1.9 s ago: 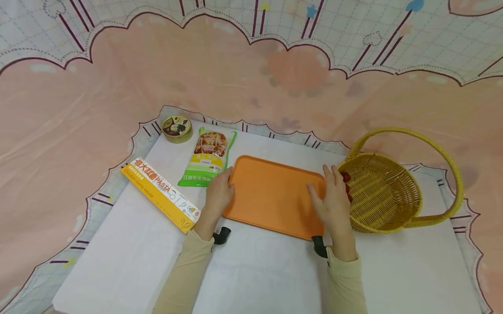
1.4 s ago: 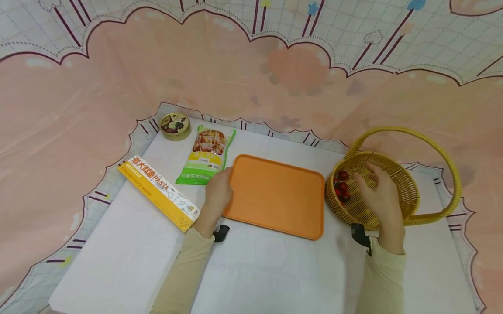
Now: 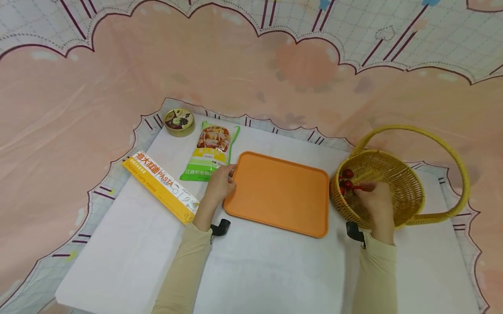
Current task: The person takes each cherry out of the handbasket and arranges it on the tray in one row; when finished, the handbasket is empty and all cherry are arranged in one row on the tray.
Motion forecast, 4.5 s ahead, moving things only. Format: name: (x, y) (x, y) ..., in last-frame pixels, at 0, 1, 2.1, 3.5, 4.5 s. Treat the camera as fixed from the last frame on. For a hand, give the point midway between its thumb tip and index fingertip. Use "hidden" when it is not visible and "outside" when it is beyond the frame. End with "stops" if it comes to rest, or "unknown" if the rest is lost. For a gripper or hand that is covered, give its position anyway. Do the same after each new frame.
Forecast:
red cherry: (356, 189) (271, 169) (249, 170) stops
right hand: (352, 189) (268, 168) (246, 170) (301, 160) (345, 174)

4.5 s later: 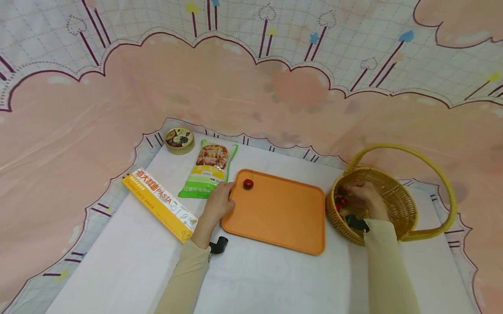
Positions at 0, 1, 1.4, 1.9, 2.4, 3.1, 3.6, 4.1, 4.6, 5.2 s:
red cherry: (343, 190) (350, 191) (346, 186) (285, 184) (259, 185) stops
right hand: (339, 189) (347, 185) (343, 178) (280, 182) (255, 183) (258, 181) (270, 181) (325, 177) (346, 186) (335, 197)

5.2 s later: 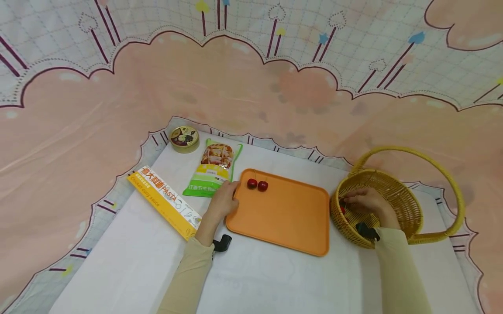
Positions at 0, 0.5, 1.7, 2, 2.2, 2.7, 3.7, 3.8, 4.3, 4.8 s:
red cherry: (345, 201) (355, 201) (298, 186) (280, 189) (277, 189) (272, 186) stops
right hand: (339, 198) (350, 198) (295, 183) (278, 187) (274, 185) (271, 185) stops

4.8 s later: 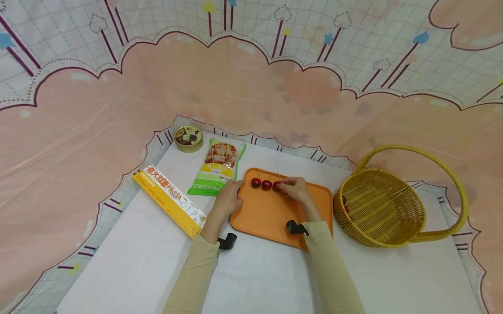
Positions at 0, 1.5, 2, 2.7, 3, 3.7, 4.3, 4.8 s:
dark red cherry: (344, 200) (344, 200) (344, 200) (344, 200) (346, 200) (347, 199) (342, 187) (301, 188)
right hand: (273, 184) (311, 178) (344, 179) (341, 195) (340, 196) (338, 196) (338, 184) (295, 186)

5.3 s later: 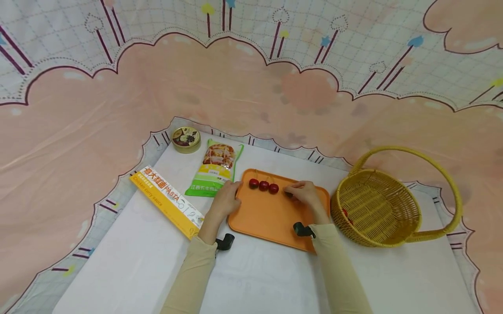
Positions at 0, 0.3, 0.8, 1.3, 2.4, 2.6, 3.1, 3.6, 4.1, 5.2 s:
right hand: (282, 190) (282, 188) (281, 186) (283, 187) (279, 187) (280, 185) (285, 186) (303, 180) (340, 179) (339, 206)

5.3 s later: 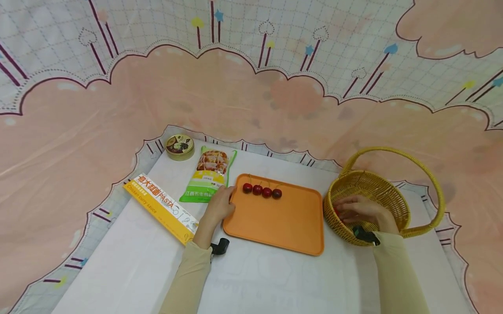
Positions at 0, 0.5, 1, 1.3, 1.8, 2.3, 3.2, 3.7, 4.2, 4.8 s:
red cherry: (338, 208) (335, 203) (336, 200) (328, 193) (298, 193) (286, 196) stops
right hand: (330, 207) (330, 203) (332, 199) (324, 192) (292, 192) (283, 193) (286, 194) (285, 193) (295, 189) (327, 184)

